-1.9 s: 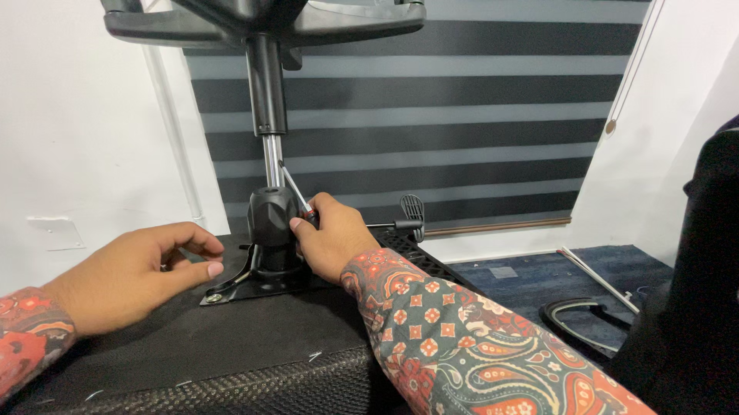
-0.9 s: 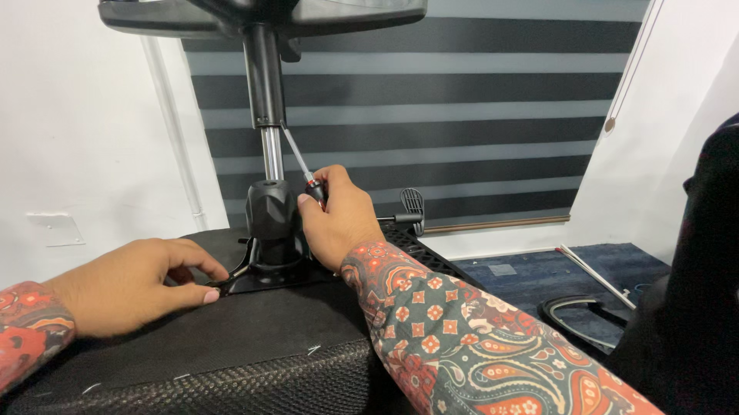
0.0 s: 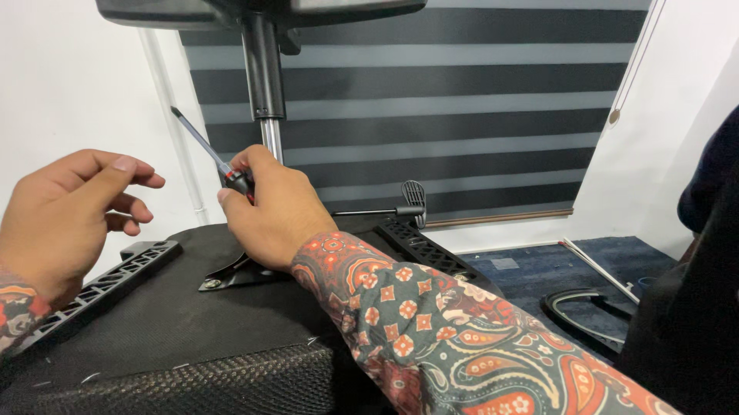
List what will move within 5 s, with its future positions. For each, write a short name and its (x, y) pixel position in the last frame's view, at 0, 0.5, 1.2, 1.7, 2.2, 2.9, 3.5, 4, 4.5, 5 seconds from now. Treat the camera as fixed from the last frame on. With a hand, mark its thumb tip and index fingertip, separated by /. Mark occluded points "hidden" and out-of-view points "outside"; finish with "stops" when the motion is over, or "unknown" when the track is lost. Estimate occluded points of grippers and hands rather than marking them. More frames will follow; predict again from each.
red and black screwdriver: (234, 179) (238, 172) (240, 177) (241, 177) (241, 179) (247, 181) (262, 184) (263, 188) (261, 192) (257, 194)
left hand: (128, 164)/(150, 178) (128, 165)/(150, 181) (131, 164)/(154, 181) (133, 164)/(155, 182) (135, 167)/(154, 182) (142, 170)/(161, 186) (159, 170)/(175, 187) (161, 169)/(179, 186) (148, 174)/(167, 191) (137, 178)/(154, 198)
right hand: (224, 194)/(238, 173) (228, 188)/(240, 168) (230, 192)/(243, 171) (229, 192)/(243, 171) (230, 196)/(243, 174) (236, 197)/(250, 172) (251, 201)/(266, 180) (252, 203)/(266, 181) (249, 208)/(262, 186) (247, 211)/(261, 189)

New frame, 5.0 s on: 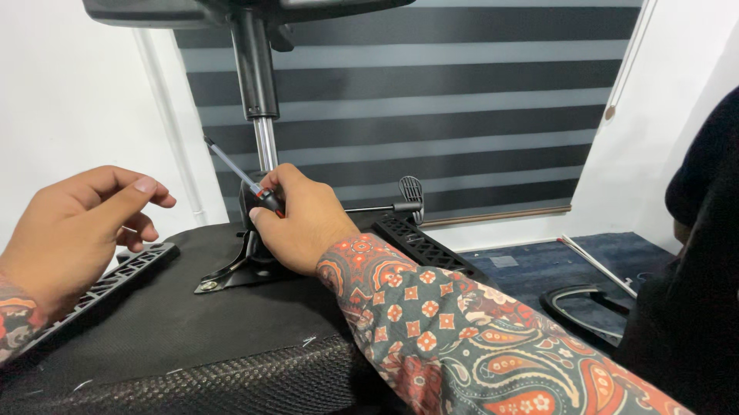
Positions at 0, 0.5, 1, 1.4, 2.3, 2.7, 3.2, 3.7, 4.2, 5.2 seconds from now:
red and black screwdriver: (266, 197) (252, 198) (239, 224) (277, 198) (321, 181) (313, 185) (322, 185) (321, 180) (321, 181) (298, 181)
left hand: (148, 183)/(163, 202) (198, 274)/(198, 266) (207, 289)/(225, 272) (202, 294)/(207, 284) (204, 294)/(204, 292) (206, 294)/(205, 290) (204, 296)/(202, 295) (207, 295)/(207, 292) (207, 296)/(205, 296) (211, 294)/(211, 291)
right hand: (256, 214)/(269, 192) (247, 215)/(253, 200) (260, 238)/(255, 217) (280, 165)/(309, 159) (300, 114)/(314, 118) (284, 122)/(299, 108) (314, 122)/(316, 122) (336, 106)/(312, 141) (342, 108)/(314, 146) (306, 107)/(294, 148)

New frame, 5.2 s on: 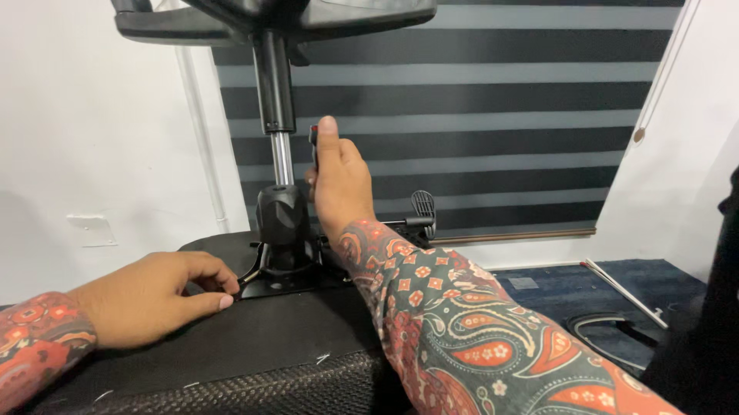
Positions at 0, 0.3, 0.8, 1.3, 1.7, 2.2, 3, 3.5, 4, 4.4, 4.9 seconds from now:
red and black screwdriver: (319, 194) (341, 196) (340, 192) (330, 187) (340, 195) (337, 199) (352, 199) (339, 190) (339, 193) (346, 193) (346, 196)
left hand: (230, 302)/(229, 298) (235, 301)/(237, 279) (232, 307)/(236, 284) (232, 304)/(234, 286) (231, 307)/(235, 288) (234, 310)/(238, 292) (229, 308)/(232, 289) stops
right hand: (329, 123)/(315, 162) (358, 119)/(330, 151) (357, 109)/(333, 167) (343, 114)/(306, 161) (359, 117)/(329, 154) (356, 114)/(322, 163) (381, 124)/(352, 158) (354, 104)/(328, 138) (363, 117)/(332, 154) (359, 105)/(340, 139) (358, 110)/(344, 144)

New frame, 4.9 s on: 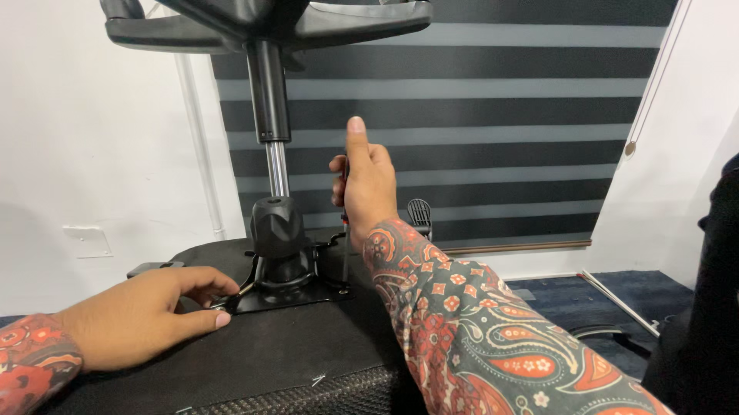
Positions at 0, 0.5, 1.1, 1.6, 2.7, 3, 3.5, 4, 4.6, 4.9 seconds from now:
red and black screwdriver: (346, 207) (344, 204) (343, 205) (341, 207) (342, 205) (336, 206) stops
right hand: (359, 123)/(345, 156) (361, 134)/(339, 161) (341, 143)/(337, 165) (339, 151)/(330, 171) (358, 152)/(340, 184) (353, 153)/(318, 181) (347, 158)/(325, 189) (336, 161)/(330, 184) (345, 160)/(314, 194) (326, 165)/(325, 191)

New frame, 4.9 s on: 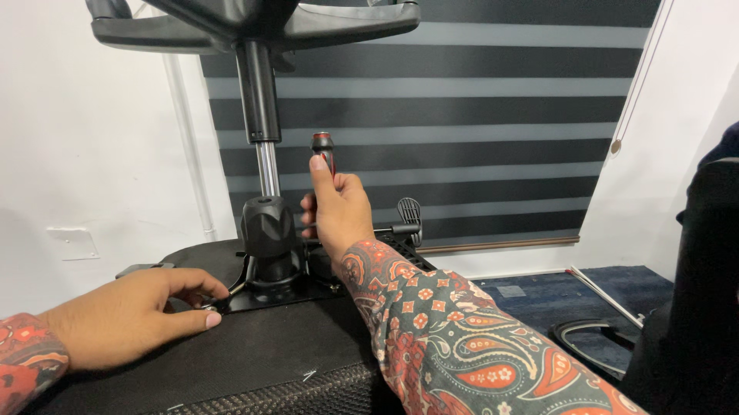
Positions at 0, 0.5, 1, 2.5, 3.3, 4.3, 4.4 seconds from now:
red and black screwdriver: (327, 203) (332, 199) (310, 201) (323, 204) stops
left hand: (222, 317)/(221, 303) (223, 316)/(222, 304) (219, 316)/(219, 304) (316, 270)/(318, 252) (319, 286)/(323, 256) (318, 260)/(309, 268) (321, 257)/(323, 255)
right hand: (317, 161)/(317, 187) (302, 176)/(314, 189) (290, 220)/(298, 210) (312, 236)/(319, 221) stops

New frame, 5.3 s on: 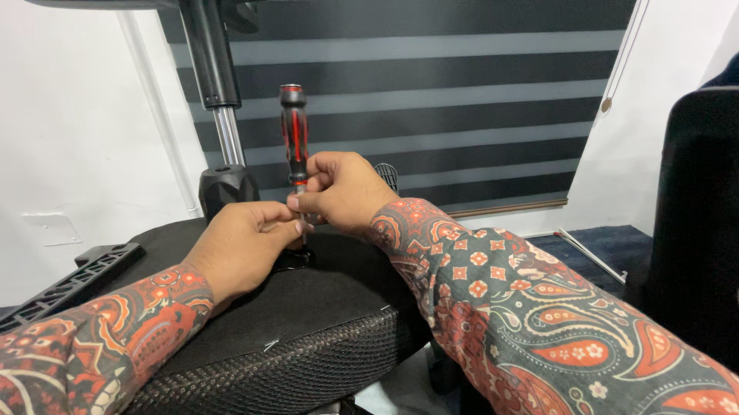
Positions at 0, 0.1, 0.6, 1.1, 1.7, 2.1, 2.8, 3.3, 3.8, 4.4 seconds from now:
right hand: (291, 202)/(294, 190) (289, 205)/(297, 194) (293, 204)/(312, 199) (289, 202)/(301, 187) (295, 200)/(303, 172) (288, 203)/(308, 190) (287, 203)/(306, 193) (288, 203)/(299, 191) (285, 204)/(303, 193) (284, 194)/(294, 168)

